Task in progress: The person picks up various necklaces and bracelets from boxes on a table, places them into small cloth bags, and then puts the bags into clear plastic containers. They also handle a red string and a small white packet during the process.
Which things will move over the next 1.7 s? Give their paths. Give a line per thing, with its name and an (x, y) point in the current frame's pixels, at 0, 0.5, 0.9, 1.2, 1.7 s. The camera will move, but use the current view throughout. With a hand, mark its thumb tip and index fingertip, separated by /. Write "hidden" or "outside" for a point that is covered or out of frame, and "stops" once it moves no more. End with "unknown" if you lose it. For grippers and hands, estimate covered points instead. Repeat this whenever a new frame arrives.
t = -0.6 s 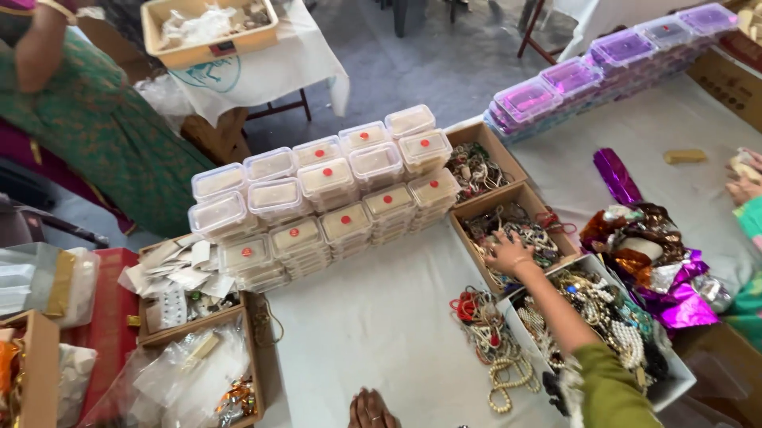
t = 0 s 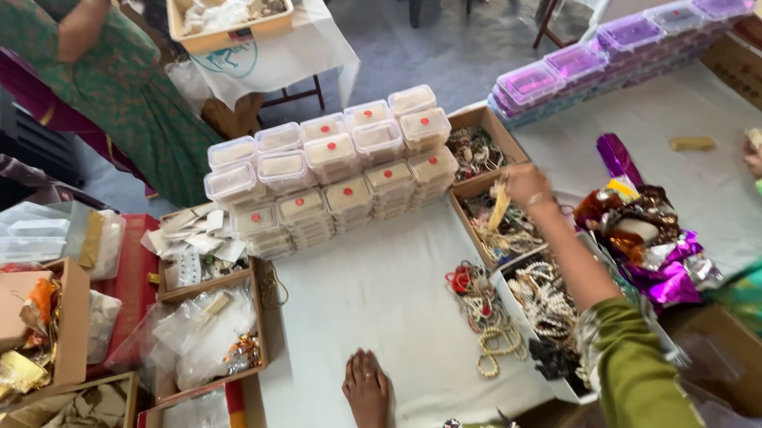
bunch of cream and green bead strands: (499, 207) (511, 179) (469, 231) (391, 321) (336, 309)
thin white bead loop: hidden hidden hidden (385, 339) (377, 368)
left hand: (377, 371)/(367, 352) (378, 366)/(367, 348) (382, 297)/(393, 292) (373, 298)/(387, 290) (340, 309)/(346, 304)
right hand: (506, 182)/(503, 183) (525, 147)/(528, 137) (473, 203)/(475, 189) (419, 301)/(414, 290) (489, 244)/(487, 237)

